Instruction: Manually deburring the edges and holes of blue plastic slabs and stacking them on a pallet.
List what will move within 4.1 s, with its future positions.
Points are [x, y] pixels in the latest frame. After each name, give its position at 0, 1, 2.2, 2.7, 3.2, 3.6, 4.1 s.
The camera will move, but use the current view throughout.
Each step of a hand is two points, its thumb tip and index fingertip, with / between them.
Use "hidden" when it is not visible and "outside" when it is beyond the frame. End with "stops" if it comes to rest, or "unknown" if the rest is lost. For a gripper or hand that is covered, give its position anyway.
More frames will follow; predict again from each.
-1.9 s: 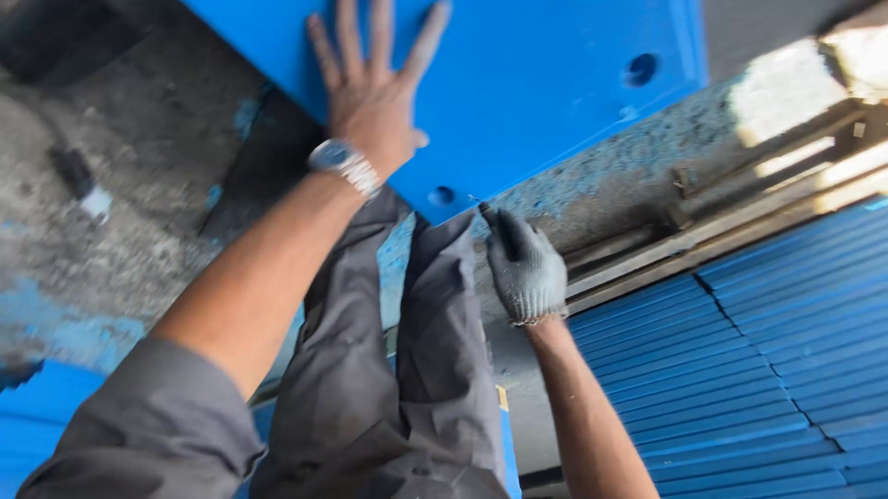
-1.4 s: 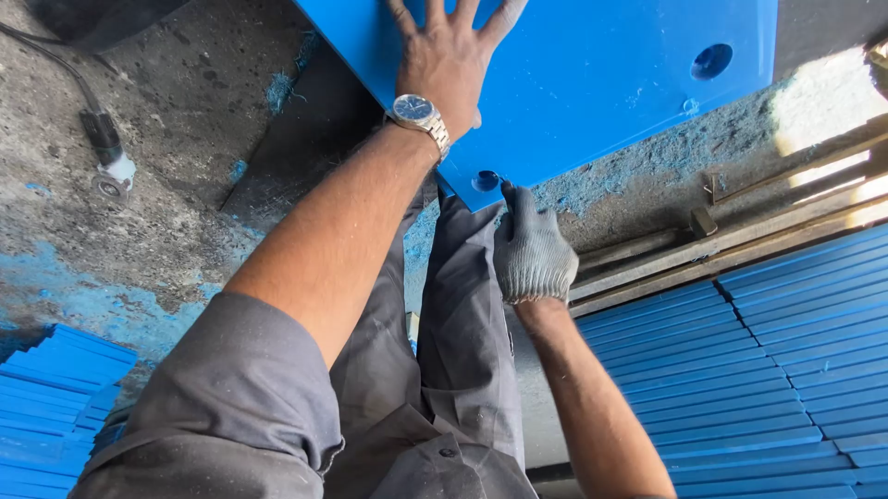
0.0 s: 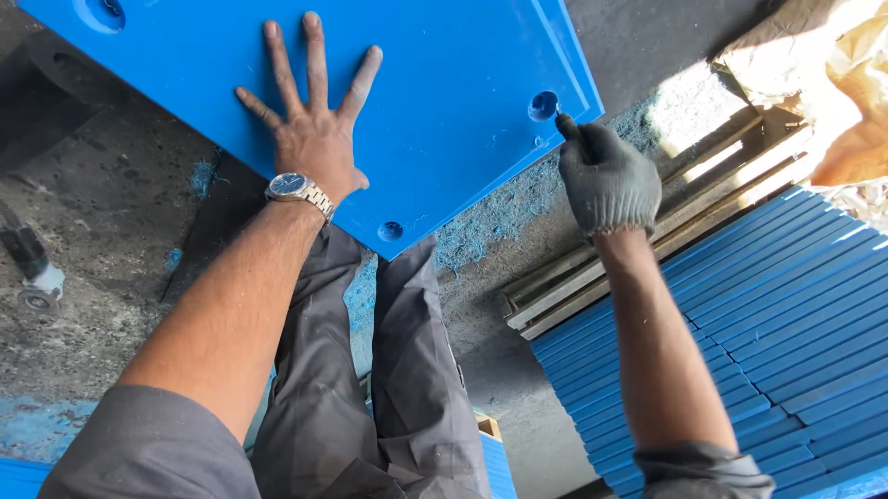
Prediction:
handheld deburring tool: [566, 126] [545, 99] [581, 97] [570, 160] [538, 201] [577, 92] [551, 140]
left hand: [364, 179]/[378, 52] [366, 178]/[380, 51] [370, 182]/[378, 53] [364, 181]/[377, 54] [368, 178]/[379, 53] [348, 158]/[376, 51] [322, 131]/[369, 46]
right hand: [572, 139]/[578, 136] [553, 106]/[539, 115] [615, 113]/[594, 85] [578, 181]/[560, 168] [534, 214]/[536, 201] [601, 109]/[599, 89] [554, 167]/[548, 148]

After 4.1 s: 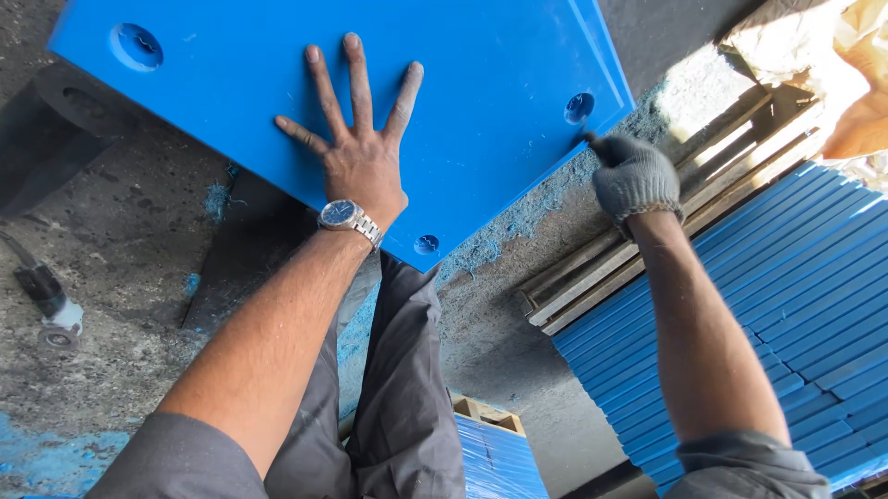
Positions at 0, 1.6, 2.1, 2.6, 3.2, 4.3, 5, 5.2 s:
handheld deburring tool: [594, 141] [512, 265] [626, 332] [594, 462] outside outside outside outside
blue plastic slab with four holes: [368, 90] [380, 162] [548, 292] [690, 419] outside outside outside outside
left hand: [366, 151]/[419, 65] [194, 194]/[229, 206] unknown
right hand: [599, 169]/[590, 150] [497, 270]/[504, 267] [622, 344]/[620, 330] outside outside outside outside outside

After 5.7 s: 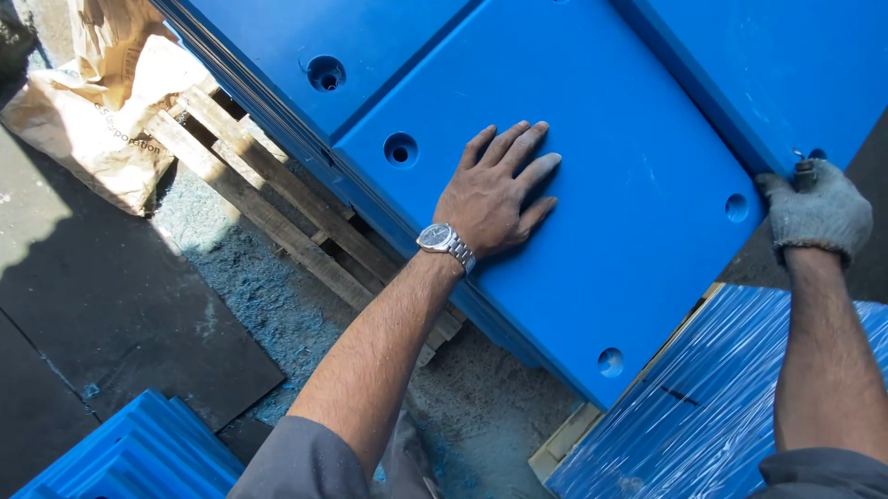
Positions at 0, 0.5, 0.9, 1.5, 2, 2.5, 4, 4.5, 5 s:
handheld deburring tool: [805, 172] [793, 159] [702, 207] [304, 423] outside outside outside outside outside
blue plastic slab with four holes: [784, 58] [777, 74] [776, 105] hidden hidden hidden hidden hidden hidden
left hand: [553, 198]/[553, 154] [550, 203]/[548, 160] [500, 260]/[497, 218] outside outside outside outside unknown
right hand: [765, 182]/[799, 175] [762, 173]/[792, 170] [685, 208]/[713, 200] [295, 428]/[296, 407] outside outside outside outside outside

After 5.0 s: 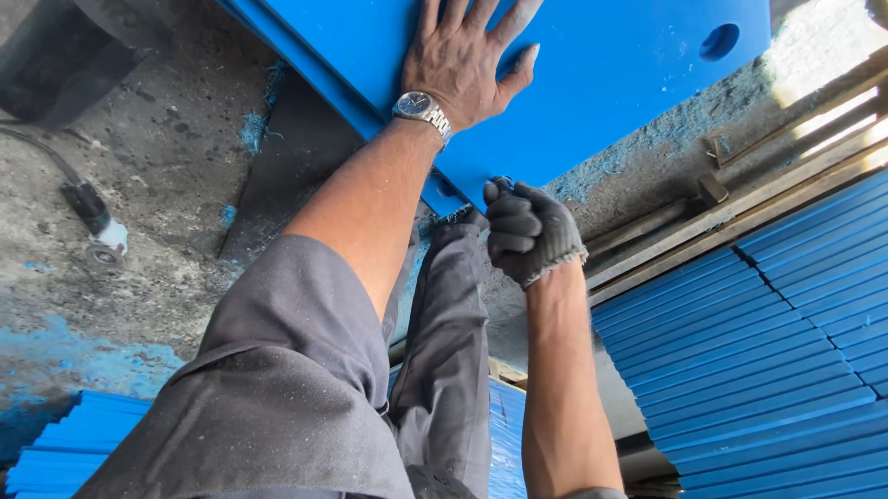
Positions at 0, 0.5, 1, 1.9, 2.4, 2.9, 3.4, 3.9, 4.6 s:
handheld deburring tool: [499, 186] [497, 208] [517, 190] outside outside outside outside outside outside
right hand: [515, 182]/[496, 186] [493, 211]/[479, 215] [541, 191]/[532, 180] outside outside outside outside outside outside

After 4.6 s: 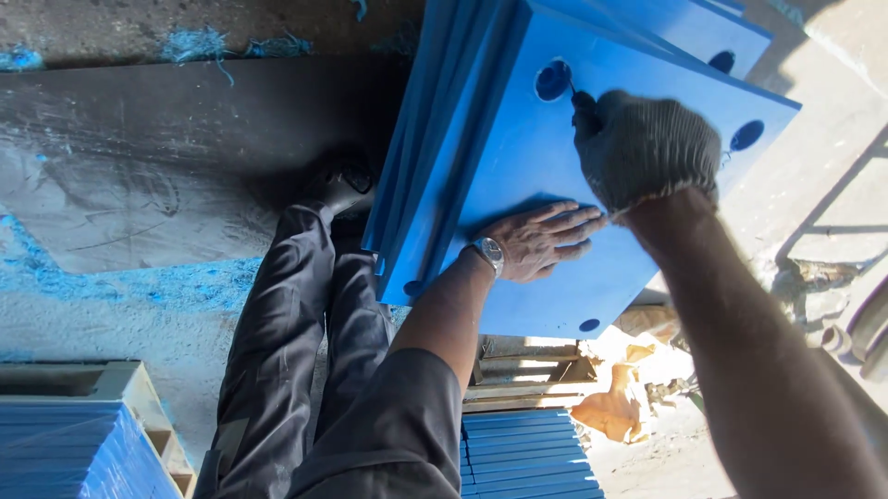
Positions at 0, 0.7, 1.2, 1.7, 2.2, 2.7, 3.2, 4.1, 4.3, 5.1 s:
handheld deburring tool: [583, 104] [588, 83] [482, 240] [425, 325] [400, 449] outside outside outside outside outside
blue plastic slab with four holes: [597, 201] [597, 201] [573, 198] [551, 196] [482, 277] [354, 416] outside outside outside outside
left hand: [554, 266]/[585, 240] [551, 265]/[585, 237] [531, 171]/[562, 127] [547, 72]/[542, 27] [472, 185]/[437, 151] [360, 304]/[292, 289] unknown
right hand: [572, 110]/[597, 126] [605, 95]/[582, 90] [494, 329]/[471, 339] [453, 313]/[436, 318] [408, 417]/[401, 417] outside outside outside outside outside

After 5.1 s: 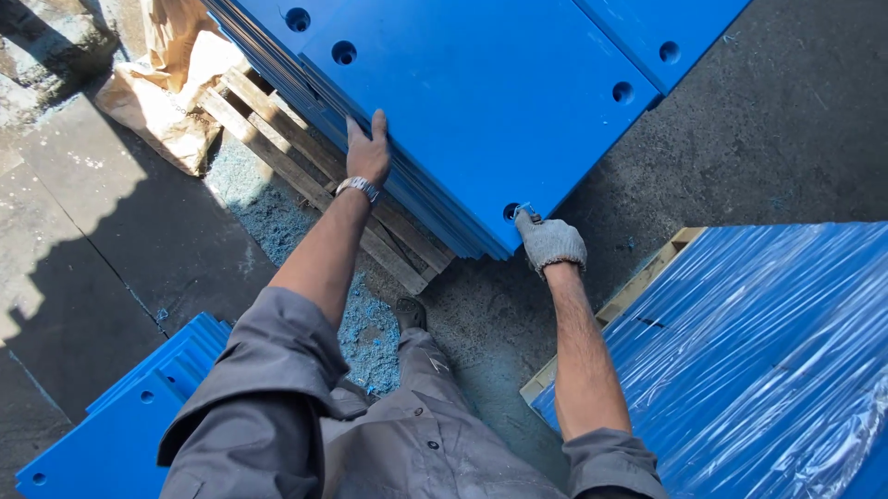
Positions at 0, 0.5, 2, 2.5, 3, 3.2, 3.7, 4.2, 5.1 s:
handheld deburring tool: [536, 219] hidden [116, 410] [117, 402] [126, 412] [116, 416] [90, 429] [7, 484] [37, 476]
blue plastic slab with four holes: [486, 83] [464, 98] hidden hidden hidden hidden hidden hidden hidden
blue plastic slab with four holes: [111, 450] [111, 450] [111, 450] [111, 450] [111, 450] [173, 438] [188, 433] [144, 458] [140, 456]
left hand: [376, 115]/[342, 121] [291, 421]/[295, 434] [138, 453]/[96, 474] [131, 458]/[89, 479] [129, 459]/[77, 484] [130, 458]/[81, 481] [92, 480]/[98, 487] outside [64, 497]/outside
right hand: [521, 211]/[536, 248] [511, 221]/[520, 256] [114, 414]/[117, 401] [116, 408]/[124, 394] [129, 410]/[129, 417] [111, 406]/[109, 419] [82, 425]/[90, 432] [7, 489]/[9, 476] [27, 479]/[29, 463]

